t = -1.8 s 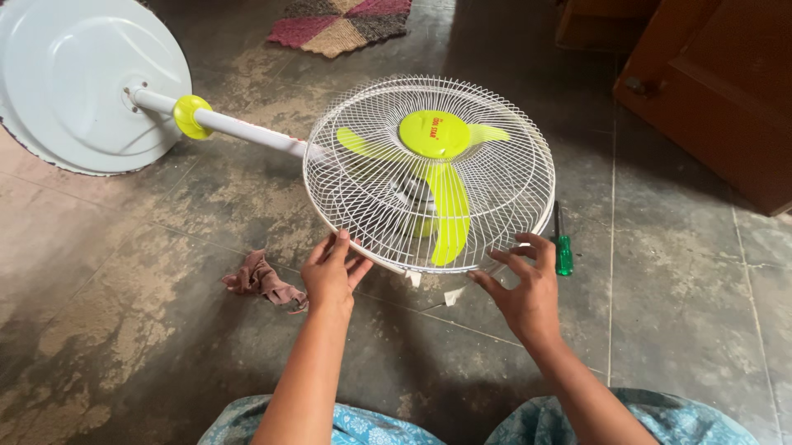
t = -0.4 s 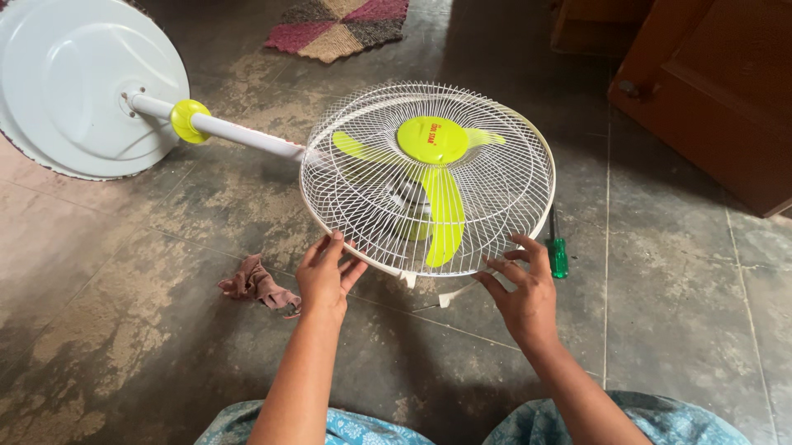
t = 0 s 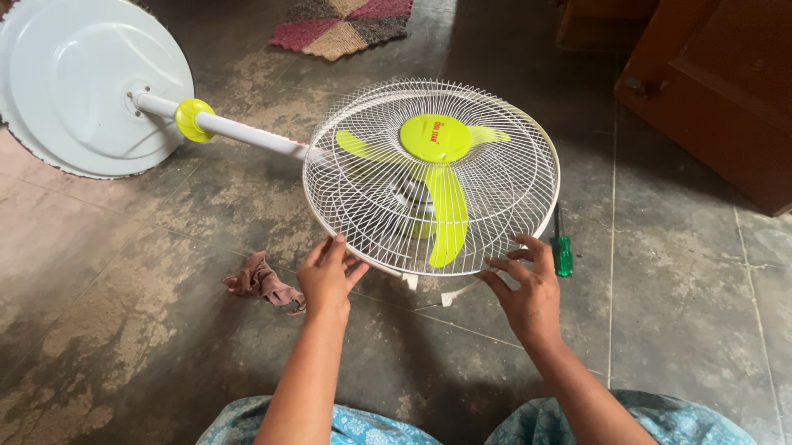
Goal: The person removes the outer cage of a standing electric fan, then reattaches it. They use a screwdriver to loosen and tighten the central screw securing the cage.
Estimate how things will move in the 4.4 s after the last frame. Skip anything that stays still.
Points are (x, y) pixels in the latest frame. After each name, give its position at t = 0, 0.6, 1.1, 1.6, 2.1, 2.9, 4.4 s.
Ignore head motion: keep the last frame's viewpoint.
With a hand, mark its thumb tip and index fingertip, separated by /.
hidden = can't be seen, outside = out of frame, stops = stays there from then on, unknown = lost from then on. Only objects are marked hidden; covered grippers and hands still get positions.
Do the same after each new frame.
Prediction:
left hand: (339, 237)/(341, 232) (326, 232)/(327, 227) (324, 241)/(325, 235) (337, 237)/(339, 230) (337, 229)/(342, 242) (367, 248)/(369, 253) (367, 248)/(371, 255)
right hand: (481, 275)/(492, 259) (481, 274)/(492, 261) (480, 275)/(490, 260) (480, 274)/(490, 261) (479, 273)/(489, 260) (478, 271)/(490, 259) (556, 250)/(546, 251)

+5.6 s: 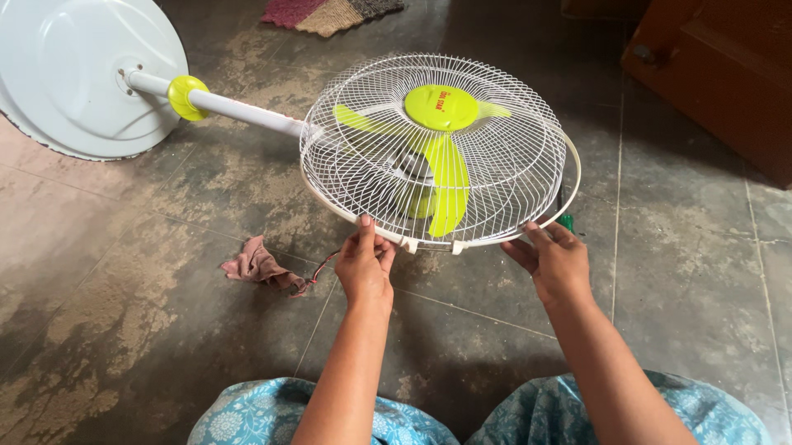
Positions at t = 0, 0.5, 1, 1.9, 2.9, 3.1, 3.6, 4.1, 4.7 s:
left hand: (365, 220)/(371, 234) (365, 218)/(371, 231) (364, 218)/(371, 233) (365, 218)/(372, 231) (373, 222)/(376, 223) (377, 225)/(363, 232) (392, 225)/(374, 230) (394, 228)/(381, 240) (399, 241)/(383, 238)
right hand: (533, 226)/(526, 219) (533, 226)/(524, 221) (531, 228)/(525, 222) (525, 234)/(518, 232) (507, 226)/(515, 220) (509, 225)/(516, 220) (505, 229)/(516, 225) (505, 229)/(516, 224) (575, 181)/(550, 202)

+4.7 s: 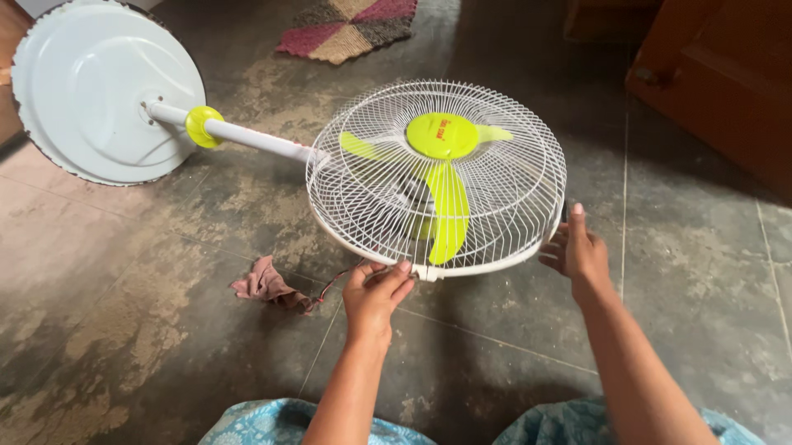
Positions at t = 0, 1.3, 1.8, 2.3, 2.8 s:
left hand: (403, 267)/(388, 263) (385, 275)/(370, 270) (384, 279)/(365, 272) (384, 275)/(348, 254) (381, 276)/(345, 253)
right hand: (579, 208)/(556, 227) (559, 209)/(566, 183) (559, 216)/(574, 183) (563, 200)/(554, 181) (566, 204)/(561, 176)

